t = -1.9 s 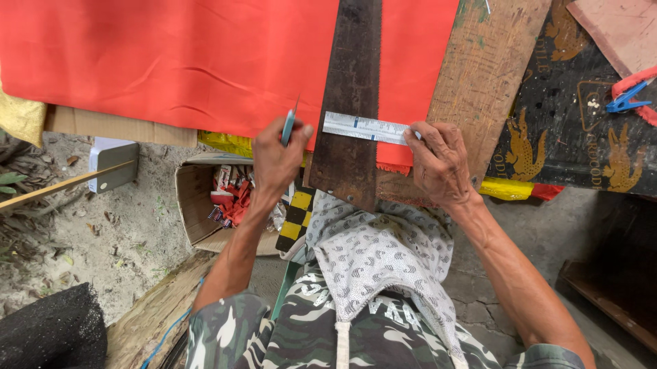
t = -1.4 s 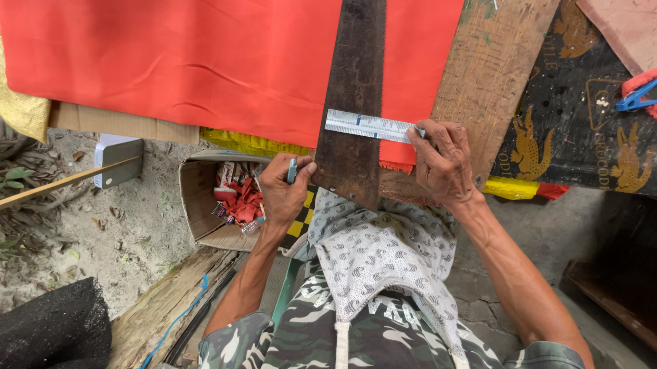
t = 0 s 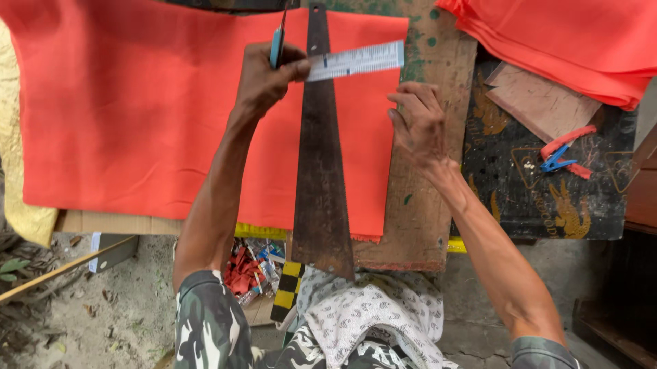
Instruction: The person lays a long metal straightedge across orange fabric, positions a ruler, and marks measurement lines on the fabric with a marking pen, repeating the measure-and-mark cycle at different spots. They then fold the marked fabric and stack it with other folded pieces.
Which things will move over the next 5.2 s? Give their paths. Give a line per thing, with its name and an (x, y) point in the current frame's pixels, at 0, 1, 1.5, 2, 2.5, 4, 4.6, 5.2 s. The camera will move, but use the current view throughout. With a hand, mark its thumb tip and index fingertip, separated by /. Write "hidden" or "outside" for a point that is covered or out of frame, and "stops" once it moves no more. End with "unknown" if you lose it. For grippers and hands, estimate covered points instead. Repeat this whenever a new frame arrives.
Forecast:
short white ruler: (355, 62) (361, 42) (357, 41) (352, 40) (388, 43) stops
light blue utility knife: (276, 46) (315, 8) (286, 7) (257, 7) (260, 213) (262, 238) stops
left hand: (309, 65)/(306, 64) (329, 30)/(323, 25) (306, 22)/(292, 26) (272, 11)/(268, 36) (280, 200)/(277, 213) (280, 228)/(278, 240) stops
right hand: (393, 114)/(394, 99) (380, 100)/(394, 43) (378, 99)/(391, 45) (370, 52)/(374, 24) (396, 8)/(398, 6) (299, 59)/(304, 24) stops

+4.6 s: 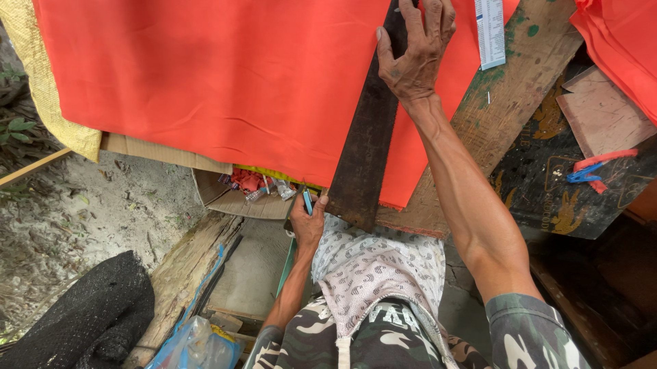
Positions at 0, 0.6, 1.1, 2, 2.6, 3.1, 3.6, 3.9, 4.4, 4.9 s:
light blue utility knife: (307, 201) (307, 200) (308, 199) outside outside outside outside outside outside outside
left hand: (325, 196)/(318, 202) (326, 195)/(318, 200) (326, 196)/(319, 201) outside outside outside outside outside outside outside
right hand: (381, 32)/outside (381, 30)/outside (379, 79)/outside (386, 89)/outside (380, 88)/outside (378, 86)/outside outside outside outside outside

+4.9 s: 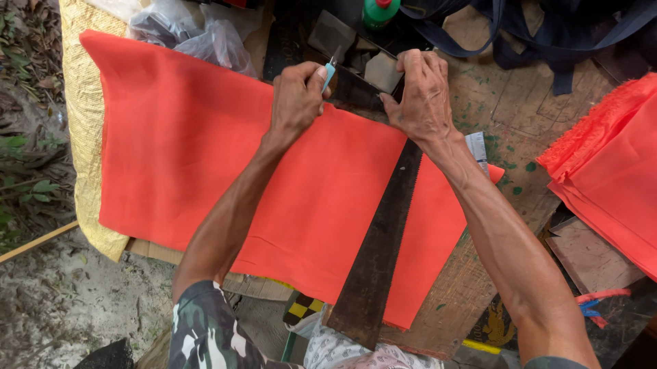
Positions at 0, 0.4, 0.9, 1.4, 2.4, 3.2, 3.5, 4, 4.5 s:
light blue utility knife: (328, 74) (327, 72) (373, 164) (412, 159) stops
left hand: (319, 66)/(323, 74) (317, 59)/(313, 66) (373, 169)/(378, 161) (413, 165)/(415, 156) (417, 159)/(409, 172) (414, 166)/(410, 171) (416, 166)/(414, 169) (420, 161)/(410, 170) (416, 164)/(408, 175)
right hand: (385, 97)/(401, 67) (385, 94)/(403, 66) (408, 194)/(423, 164) (399, 239)/(424, 177) (402, 245)/(423, 174) (401, 241)/(423, 170) (403, 242)/(422, 170) (401, 242)/(424, 165) (400, 240)/(424, 163)

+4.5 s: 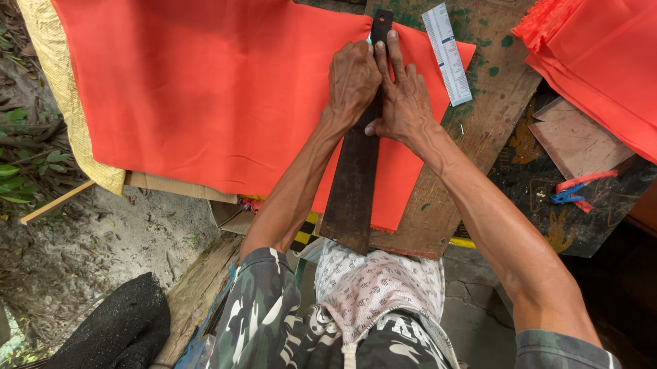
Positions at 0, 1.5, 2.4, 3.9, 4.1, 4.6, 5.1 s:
light blue utility knife: (369, 41) (349, 122) (335, 167) (317, 232) (315, 235) (297, 214) (347, 17)
left hand: (372, 41)/(367, 58) (348, 127)/(347, 133) (335, 173)/(334, 175) (317, 238)/(316, 233) (316, 242)/(315, 236) (301, 218)/(300, 214) (352, 21)/outside
right hand: (372, 136)/(383, 42) (359, 179)/(370, 110) (353, 177)/(366, 108) (340, 213)/(331, 159) (341, 213)/(331, 159) (344, 209)/(340, 157) (368, 154)/(372, 78)

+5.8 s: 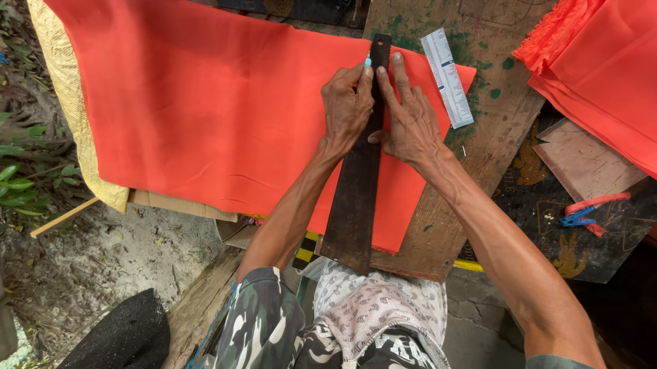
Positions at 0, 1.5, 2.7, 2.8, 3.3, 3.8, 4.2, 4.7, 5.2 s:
light blue utility knife: (368, 63) (370, 63) (348, 43) (336, 46) (292, 84) (339, 174) (334, 182) stops
large orange fabric sheet: (244, 119) (244, 119) (244, 119) (243, 114) (227, 145) stops
left hand: (368, 68)/(372, 59) (370, 65)/(367, 85) (348, 49)/(348, 31) (345, 47)/(341, 35) (310, 77)/(302, 84) (342, 181)/(344, 169) (336, 189)/(339, 178) stops
right hand: (377, 144)/(383, 69) (379, 143)/(385, 64) (374, 146)/(381, 66) (374, 148)/(381, 67) (375, 143)/(350, 117) (362, 171)/(345, 140) (356, 186)/(338, 144) (354, 186)/(340, 143) (352, 196)/(350, 162)

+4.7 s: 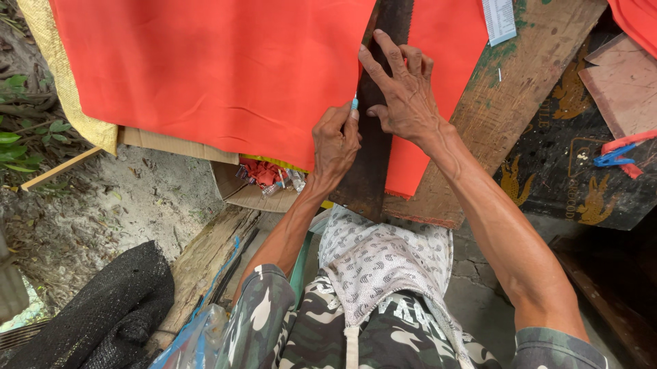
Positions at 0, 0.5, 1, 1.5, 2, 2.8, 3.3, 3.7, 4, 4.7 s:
light blue utility knife: (354, 105) (354, 105) (353, 105) (352, 106) (340, 150) (327, 192) (305, 197) (288, 178) (258, 180) (145, 140)
large orange fabric sheet: (224, 64) (224, 64) (224, 64) (224, 64) (224, 64) (224, 64) (224, 64) (221, 106) (212, 107) (157, 72)
left hand: (355, 111)/(359, 100) (352, 111)/(355, 104) (350, 112)/(353, 111) (349, 116)/(352, 116) (339, 155)/(339, 155) (326, 198)/(328, 189) (311, 199)/(313, 197) (301, 164)/(291, 168) (269, 164)/(262, 169) (153, 122)/(160, 127)
right hand: (372, 115)/(360, 53) (369, 126)/(370, 81) (365, 149)/(370, 79) (368, 150)/(370, 80) (363, 149)/(370, 82) (356, 167)/(345, 110) (355, 166)/(345, 110) (357, 168)/(361, 99) (357, 169)/(362, 99) (368, 163)/(365, 105)

